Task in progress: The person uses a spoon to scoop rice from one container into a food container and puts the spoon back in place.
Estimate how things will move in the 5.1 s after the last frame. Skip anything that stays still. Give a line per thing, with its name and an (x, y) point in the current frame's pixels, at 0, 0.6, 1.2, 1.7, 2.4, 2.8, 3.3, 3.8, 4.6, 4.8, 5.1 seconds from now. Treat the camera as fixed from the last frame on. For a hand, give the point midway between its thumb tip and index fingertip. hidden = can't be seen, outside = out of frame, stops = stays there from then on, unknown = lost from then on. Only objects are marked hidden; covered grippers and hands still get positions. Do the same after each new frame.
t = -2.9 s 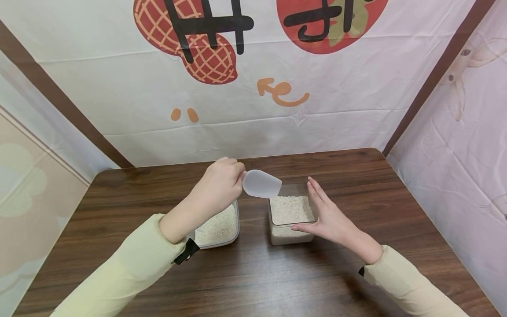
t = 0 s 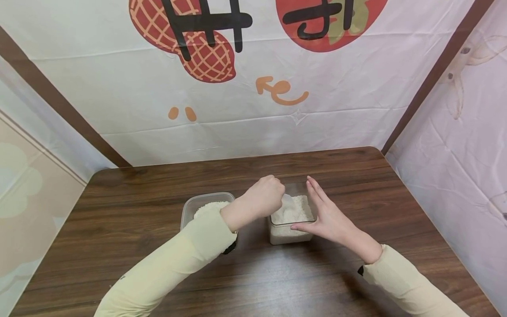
left hand: (265, 199) (268, 201) (276, 206) (275, 205) (277, 199) (273, 201) (266, 198) (261, 199) (255, 198) (253, 199) (250, 199)

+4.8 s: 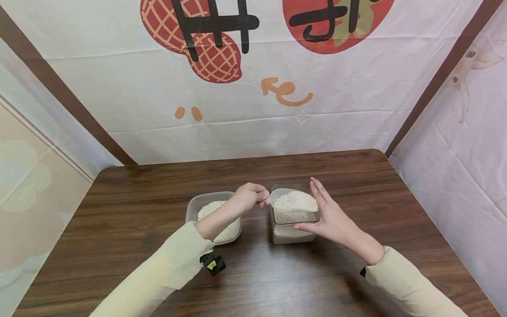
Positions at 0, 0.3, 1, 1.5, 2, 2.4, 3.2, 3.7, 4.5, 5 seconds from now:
translucent plastic scoop: (291, 201) (289, 200) (278, 197) (266, 196) (246, 198) (232, 198) (210, 200) (193, 205) (175, 215) (173, 219)
left hand: (258, 198) (255, 198) (243, 197) (230, 198) (211, 200) (196, 201) (175, 204) (160, 209) (144, 220) (141, 224)

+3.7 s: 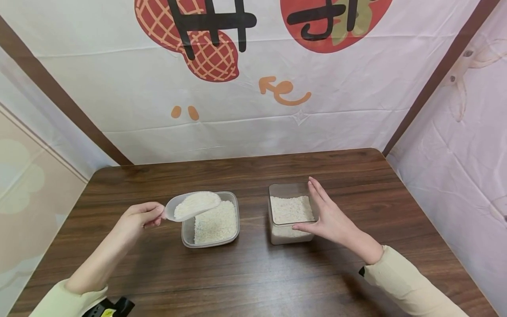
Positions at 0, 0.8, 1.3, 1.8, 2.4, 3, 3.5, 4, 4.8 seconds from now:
translucent plastic scoop: (190, 206) (172, 216) (170, 220) (170, 221) (172, 220) (178, 214) (183, 211) (193, 202) (213, 184)
left hand: (156, 211) (140, 221) (137, 225) (136, 224) (140, 220) (148, 214) (152, 210) (161, 200) (179, 183)

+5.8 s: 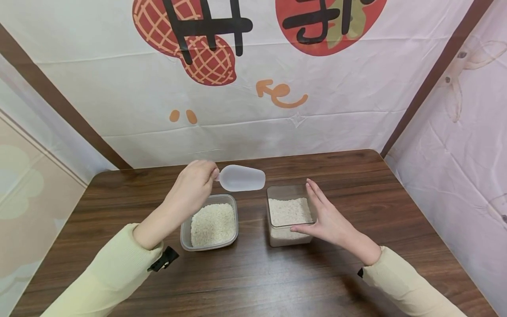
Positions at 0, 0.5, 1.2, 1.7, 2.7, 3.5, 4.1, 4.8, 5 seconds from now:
translucent plastic scoop: (240, 179) (251, 179) (261, 185) (271, 187) (287, 192) (286, 201) hidden hidden hidden
left hand: (207, 176) (218, 175) (233, 178) (248, 183) (267, 187) (267, 195) (268, 205) (275, 209) (276, 209)

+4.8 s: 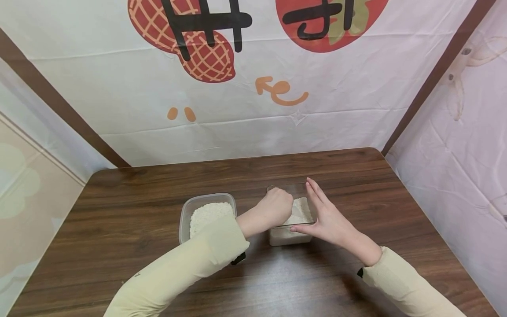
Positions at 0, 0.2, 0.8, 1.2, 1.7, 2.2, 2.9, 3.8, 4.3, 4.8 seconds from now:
translucent plastic scoop: hidden hidden hidden (291, 211) (292, 208) (291, 207) (289, 207) (288, 205) (283, 202) (276, 199)
left hand: (275, 209) (275, 209) (276, 206) (277, 202) (275, 199) (269, 199) (260, 200) (254, 198) (248, 198) (240, 197)

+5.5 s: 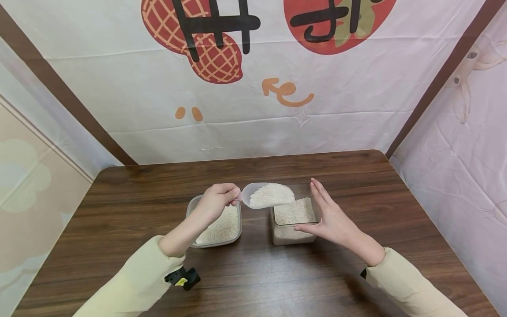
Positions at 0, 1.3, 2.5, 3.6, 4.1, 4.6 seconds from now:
translucent plastic scoop: (265, 195) (226, 192) (196, 203) (189, 208) (186, 208) (184, 207)
left hand: (230, 195) (191, 197) (163, 210) (155, 211) (152, 209) (153, 206)

